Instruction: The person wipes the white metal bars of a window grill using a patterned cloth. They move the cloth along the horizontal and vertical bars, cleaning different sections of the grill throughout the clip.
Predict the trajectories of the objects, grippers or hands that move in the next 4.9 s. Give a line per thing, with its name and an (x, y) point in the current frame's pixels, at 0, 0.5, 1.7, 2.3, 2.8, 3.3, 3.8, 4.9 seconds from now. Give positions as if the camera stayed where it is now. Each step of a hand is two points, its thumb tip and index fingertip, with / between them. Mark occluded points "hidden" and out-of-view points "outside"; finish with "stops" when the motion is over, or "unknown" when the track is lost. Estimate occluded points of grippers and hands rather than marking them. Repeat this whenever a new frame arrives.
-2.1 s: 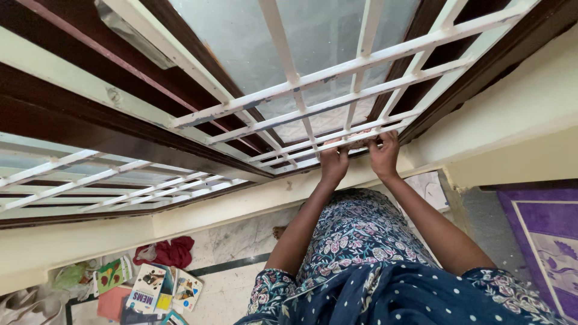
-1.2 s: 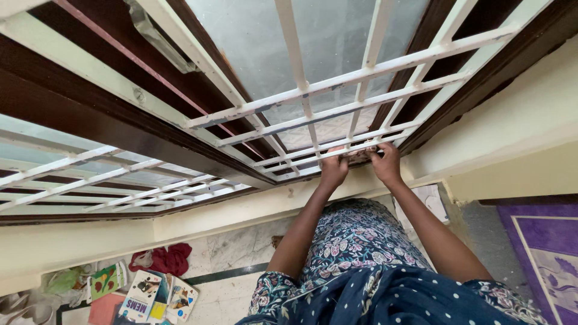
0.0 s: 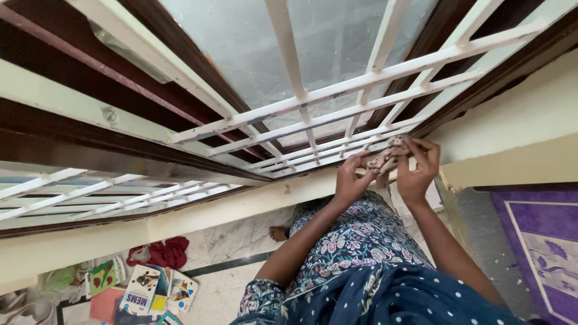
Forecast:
pink patterned cloth: (386, 160) (367, 163) (266, 200) (350, 174) (388, 158) (332, 175) (258, 173) (383, 171)
left hand: (371, 169)/(366, 169) (361, 169)/(364, 169) (268, 204)/(272, 203) (348, 183)/(349, 175) (382, 167)/(385, 163) (324, 181)/(329, 175) (278, 183)/(284, 182) (361, 181)/(359, 172)
right hand: (398, 154)/(400, 140) (387, 146)/(381, 131) (265, 193)/(254, 183) (360, 162)/(356, 154) (407, 144)/(404, 130) (342, 156)/(339, 152) (252, 187)/(247, 179) (402, 159)/(403, 144)

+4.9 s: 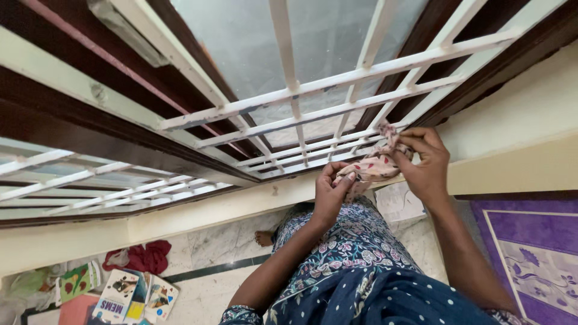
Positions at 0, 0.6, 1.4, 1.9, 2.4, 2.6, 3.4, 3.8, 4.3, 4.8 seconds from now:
pink patterned cloth: (375, 163) (339, 106) (291, 112) (421, 80) (329, 65) (237, 89) (319, 63) (323, 75) (328, 89) (184, 96)
left hand: (353, 173)/(351, 164) (292, 134)/(296, 114) (272, 126)/(277, 115) (397, 97)/(403, 86) (281, 89)/(294, 67) (205, 110)/(201, 97) (301, 76)/(305, 62) (451, 65)/(442, 67) (311, 112)/(305, 102) (173, 118)/(157, 105)
right hand: (393, 151)/(395, 136) (335, 120)/(349, 112) (295, 125)/(291, 115) (413, 90)/(420, 85) (348, 69)/(345, 61) (256, 95)/(262, 91) (326, 80)/(333, 76) (392, 50)/(398, 47) (319, 104)/(321, 96) (188, 109)/(181, 95)

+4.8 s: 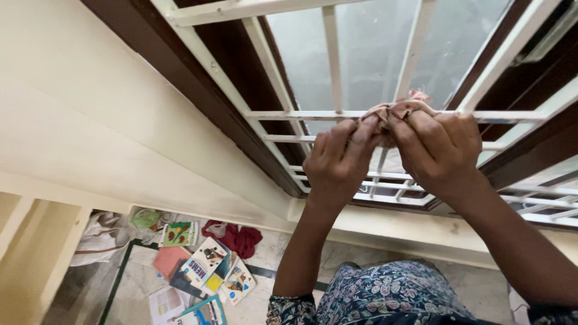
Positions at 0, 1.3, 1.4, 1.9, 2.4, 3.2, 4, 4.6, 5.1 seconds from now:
pink patterned cloth: (394, 116) (538, 127) (498, 147) (350, 139) (406, 138) (340, 138) (416, 144) outside (564, 187)
left hand: (374, 132)/(371, 119) (493, 142)/(510, 127) (470, 152)/(483, 137) (332, 146)/(340, 134) (395, 147)/(401, 139) (323, 230)/(314, 216) (399, 214)/(404, 204) outside (548, 189)/(575, 180)
right hand: (389, 127)/(392, 114) (530, 142)/(550, 126) (505, 153)/(518, 141) (354, 151)/(352, 140) (414, 146)/(413, 137) (337, 157)/(328, 150) (409, 159)/(410, 160) outside (552, 190)/(563, 200)

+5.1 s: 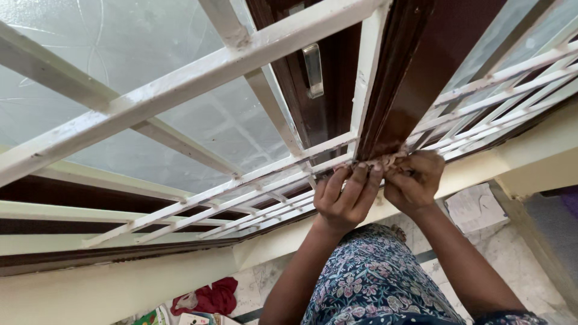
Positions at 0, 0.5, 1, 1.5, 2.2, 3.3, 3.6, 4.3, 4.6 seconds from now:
pink patterned cloth: (383, 166) (359, 191) (261, 212) (244, 214) (341, 190) (254, 224) (255, 221) (337, 201) (333, 201)
left hand: (370, 175)/(378, 164) (343, 202)/(346, 191) (256, 220)/(247, 207) (237, 223)/(231, 209) (327, 197)/(328, 193) (253, 233)/(248, 220) (254, 233)/(250, 222) (329, 206)/(331, 197) (323, 207)/(324, 199)
right hand: (386, 165)/(390, 175) (366, 199)/(358, 193) (280, 201)/(266, 196) (262, 214)/(252, 207) (362, 197)/(347, 187) (276, 228)/(266, 219) (279, 226)/(271, 218) (356, 212)/(342, 194) (358, 210)/(339, 194)

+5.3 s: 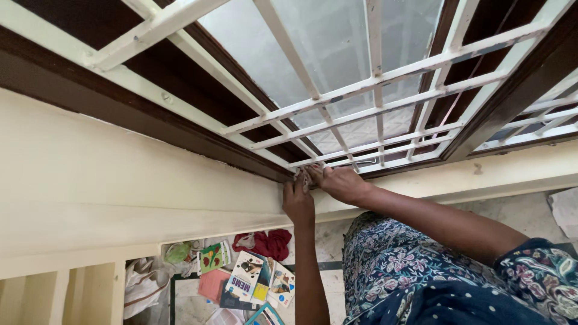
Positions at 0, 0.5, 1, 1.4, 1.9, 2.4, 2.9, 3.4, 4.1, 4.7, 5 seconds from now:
pink patterned cloth: (310, 174) (353, 170) (405, 164) (407, 149) (418, 152) (536, 140) (422, 172) (376, 181) (550, 148) (469, 162) (377, 184)
left hand: (303, 186)/(301, 175) (347, 180)/(347, 169) (395, 171)/(401, 162) (393, 165)/(401, 153) (407, 163)/(412, 150) (514, 156)/(518, 145) (404, 185)/(410, 171) (371, 198)/(373, 178) (524, 166)/(535, 151) (460, 176)/(458, 163) (373, 194)/(372, 179)
right hand: (328, 178)/(311, 164) (386, 173)/(363, 161) (438, 177)/(416, 158) (434, 153)/(414, 139) (466, 154)/(442, 140) (573, 155)/(558, 129) (448, 176)/(435, 162) (406, 182)/(387, 170) (577, 161)/(566, 137) (486, 167)/(483, 151) (394, 189)/(385, 173)

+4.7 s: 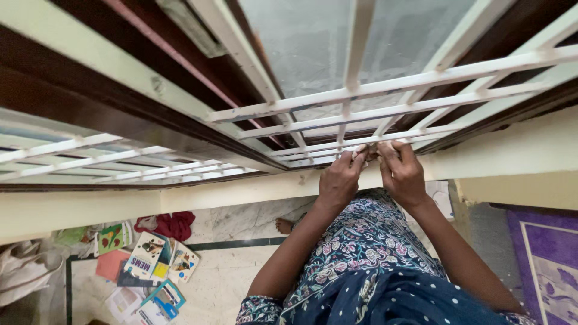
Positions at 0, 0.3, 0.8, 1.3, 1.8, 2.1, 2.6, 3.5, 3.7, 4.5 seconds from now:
pink patterned cloth: (370, 153) (288, 169) (301, 167) (407, 148) (418, 141) (330, 152) (300, 159) (442, 142) (450, 102) (242, 140)
left hand: (363, 165)/(363, 153) (286, 179)/(286, 164) (291, 184)/(292, 164) (391, 163)/(389, 153) (394, 152)/(400, 139) (311, 167)/(314, 152) (294, 175)/(293, 157) (412, 164)/(412, 145) (409, 140)/(420, 123) (252, 164)/(236, 151)
right hand: (383, 158)/(381, 143) (303, 175)/(295, 159) (324, 169)/(316, 161) (436, 152)/(428, 141) (450, 139)/(443, 126) (365, 150)/(358, 140) (318, 157)/(310, 150) (490, 140)/(480, 130) (469, 119)/(476, 119) (257, 141)/(248, 130)

